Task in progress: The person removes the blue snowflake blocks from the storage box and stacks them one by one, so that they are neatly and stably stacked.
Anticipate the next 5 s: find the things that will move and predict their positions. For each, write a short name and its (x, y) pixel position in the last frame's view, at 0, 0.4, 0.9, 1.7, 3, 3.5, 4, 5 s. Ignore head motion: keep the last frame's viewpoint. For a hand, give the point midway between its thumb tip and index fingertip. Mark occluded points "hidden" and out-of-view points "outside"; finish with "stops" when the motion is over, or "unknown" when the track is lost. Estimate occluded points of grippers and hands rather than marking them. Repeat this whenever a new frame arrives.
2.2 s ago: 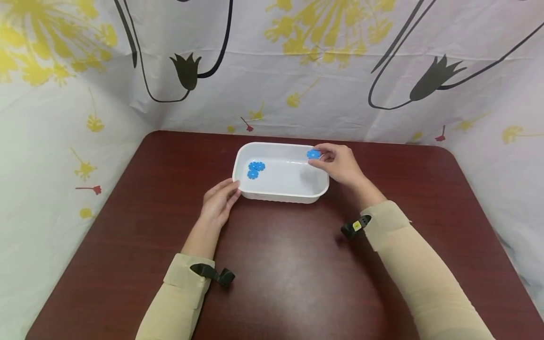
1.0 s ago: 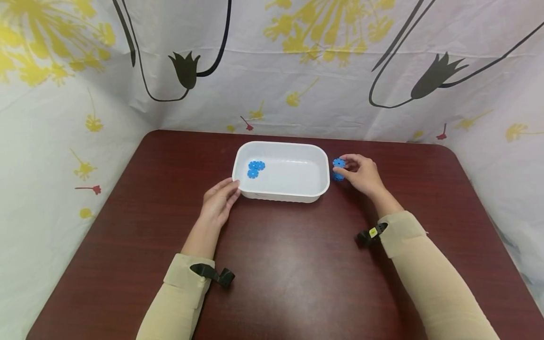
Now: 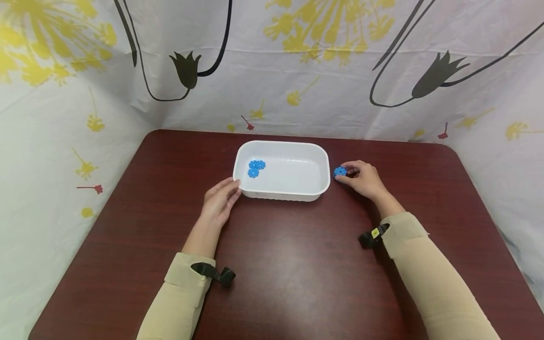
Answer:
right hand: (344, 172) (344, 172) (342, 153) (307, 144) (277, 152) (268, 157) (265, 160) (263, 170)

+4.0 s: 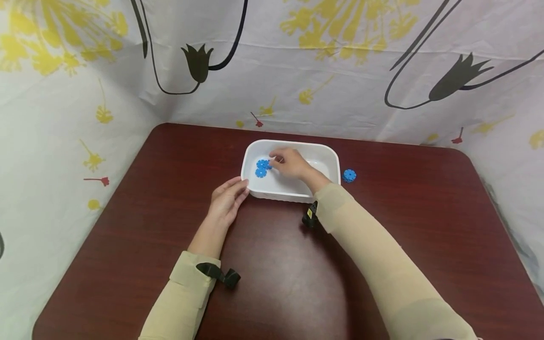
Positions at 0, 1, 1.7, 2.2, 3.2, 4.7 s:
blue snowflake block: (268, 164) (265, 168) (264, 173) (266, 173) (271, 167) (300, 157)
right hand: (274, 159) (271, 168) (273, 169) (270, 174) (274, 169) (304, 160)

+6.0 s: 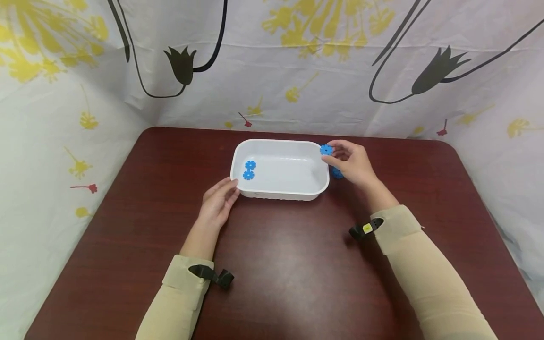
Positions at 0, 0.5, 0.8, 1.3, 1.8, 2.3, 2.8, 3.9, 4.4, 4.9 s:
blue snowflake block: (326, 150) (335, 153) (340, 156) (342, 165) (341, 168) stops
right hand: (330, 151) (339, 154) (344, 157) (346, 166) (345, 169) (344, 170) (343, 152) (302, 143) (285, 150) (272, 155)

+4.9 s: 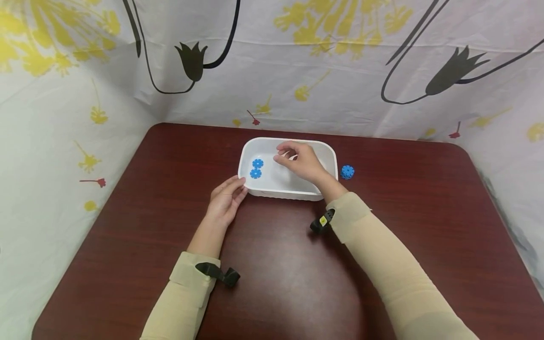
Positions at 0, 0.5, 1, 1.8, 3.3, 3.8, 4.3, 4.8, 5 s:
blue snowflake block: (256, 173) (256, 173) (256, 173) (261, 175) (275, 168) (278, 164) (287, 159) (298, 154) (303, 153)
right hand: (281, 154) (270, 158) (260, 160) (266, 177) (278, 170) (281, 166) (290, 161) (301, 157) (305, 156)

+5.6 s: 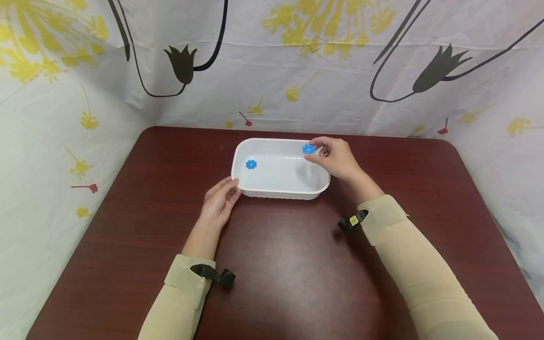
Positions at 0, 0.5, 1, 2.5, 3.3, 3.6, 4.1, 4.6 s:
blue snowflake block: (309, 148) (321, 147) (330, 146) (342, 165) stops
right hand: (312, 151) (323, 148) (332, 148) (345, 166) (344, 153) (332, 146) (309, 142) (287, 148)

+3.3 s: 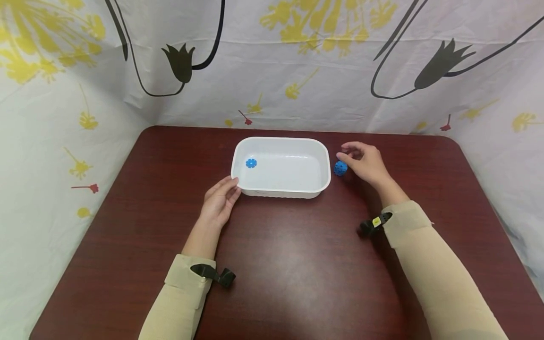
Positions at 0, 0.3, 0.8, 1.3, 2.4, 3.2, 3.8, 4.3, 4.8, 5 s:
blue snowflake block: (251, 162) (251, 162) (251, 162) (251, 162) (251, 162) (255, 171) (259, 172) (262, 171) (268, 163) (272, 160)
right hand: (345, 151) (332, 144) (309, 140) (287, 147) (261, 154) (260, 172) (263, 173) (267, 173) (272, 165) (276, 162)

